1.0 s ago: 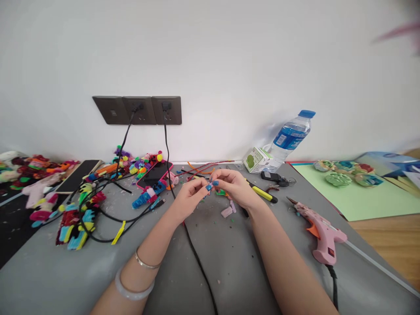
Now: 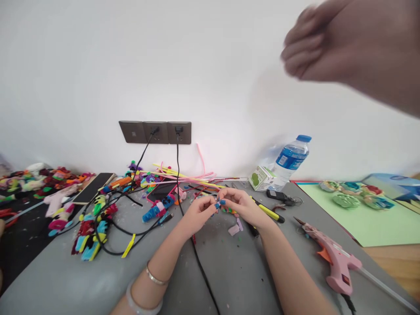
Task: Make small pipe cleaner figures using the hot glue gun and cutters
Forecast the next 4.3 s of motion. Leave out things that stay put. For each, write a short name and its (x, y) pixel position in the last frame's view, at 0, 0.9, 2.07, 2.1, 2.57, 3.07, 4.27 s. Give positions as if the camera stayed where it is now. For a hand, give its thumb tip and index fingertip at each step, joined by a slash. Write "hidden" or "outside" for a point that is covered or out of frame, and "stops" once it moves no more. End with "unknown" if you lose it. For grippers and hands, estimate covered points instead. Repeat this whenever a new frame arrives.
bunch of pink and yellow pipe cleaners: (192, 178) (192, 178) (200, 167) (200, 166) (215, 157) (172, 173) hidden
long curved pink pipe cleaner: (203, 164) (203, 164) (215, 155) (216, 154) (227, 134) (146, 140) (180, 231)
short lilac pipe cleaner piece: (219, 203) (218, 203) (222, 189) (222, 189) (222, 190) (224, 188) (221, 192)
left hand: (221, 204)/(214, 213) (217, 207)/(216, 212) (199, 170)/(203, 170) (199, 170)/(203, 169) (215, 159)/(220, 160) (155, 147)/(156, 145) unknown
right hand: (219, 200)/(220, 203) (218, 202)/(219, 204) (221, 192)/(222, 194) (221, 192)/(222, 194) (224, 187)/(225, 191) (226, 187)/(226, 190) (222, 188)/(223, 192)

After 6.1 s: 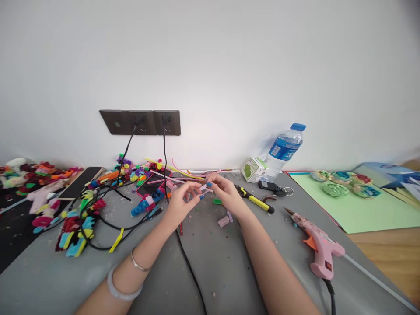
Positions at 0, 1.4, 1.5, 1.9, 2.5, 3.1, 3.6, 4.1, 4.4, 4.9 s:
short lilac pipe cleaner piece: (204, 187) (216, 181) (214, 184) (202, 195) (202, 192) (207, 188) (203, 195) stops
short lilac pipe cleaner piece: (188, 196) (188, 196) (188, 196) (188, 196) (188, 196) (213, 216) (200, 197) (200, 199) (201, 197) (201, 195)
left hand: (200, 195)/(201, 188) (206, 213)/(203, 211) (196, 200)/(197, 201) (194, 200)/(196, 201) (191, 199)/(198, 199) (206, 213)/(208, 214) (197, 199)/(199, 194) (199, 197)/(201, 198) (199, 196)/(201, 195) (198, 193)/(197, 194)
right hand: (208, 181)/(208, 185) (217, 183)/(215, 186) (217, 185)/(213, 186) (212, 195)/(202, 195) (206, 191)/(203, 192) (208, 188)/(207, 186) (205, 193)/(207, 195) (205, 196)/(207, 199) stops

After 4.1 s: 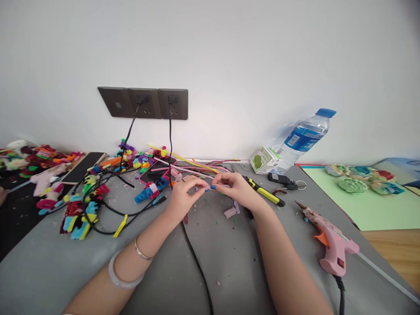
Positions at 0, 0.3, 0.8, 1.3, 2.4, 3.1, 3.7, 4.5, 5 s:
short lilac pipe cleaner piece: (207, 188) (208, 186) (208, 184) (208, 185) (212, 195) (215, 201) stops
left hand: (205, 186)/(207, 188) (205, 185)/(207, 185) (206, 183)/(204, 183) (206, 182)/(203, 182) (211, 187)/(207, 185) (209, 185)/(204, 188) (220, 203)/(212, 206) (205, 189)/(208, 192) (205, 189)/(207, 187)

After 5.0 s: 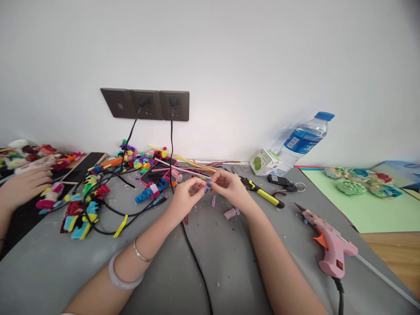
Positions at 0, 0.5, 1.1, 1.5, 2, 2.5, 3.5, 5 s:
pink hot glue gun: (332, 243) (332, 243) (332, 243) (332, 243) (332, 243) (333, 242) (262, 219) (311, 223)
right hand: (208, 184)/(214, 185) (208, 182)/(212, 181) (208, 181)/(210, 179) (212, 179)/(214, 179) (222, 192)/(222, 193) (318, 246)/(343, 270) (254, 224)/(241, 229) (300, 224)/(285, 238)

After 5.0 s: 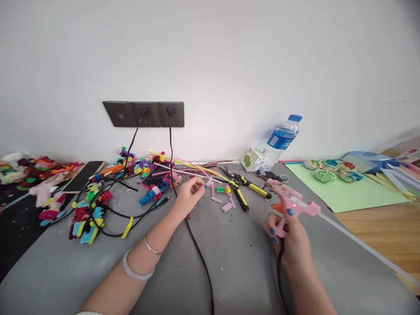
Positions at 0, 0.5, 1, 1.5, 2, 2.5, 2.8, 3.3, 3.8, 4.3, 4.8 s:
pink hot glue gun: (292, 205) (323, 214) (320, 216) stops
right hand: (285, 207)/(275, 222) (318, 207)/(315, 226) unknown

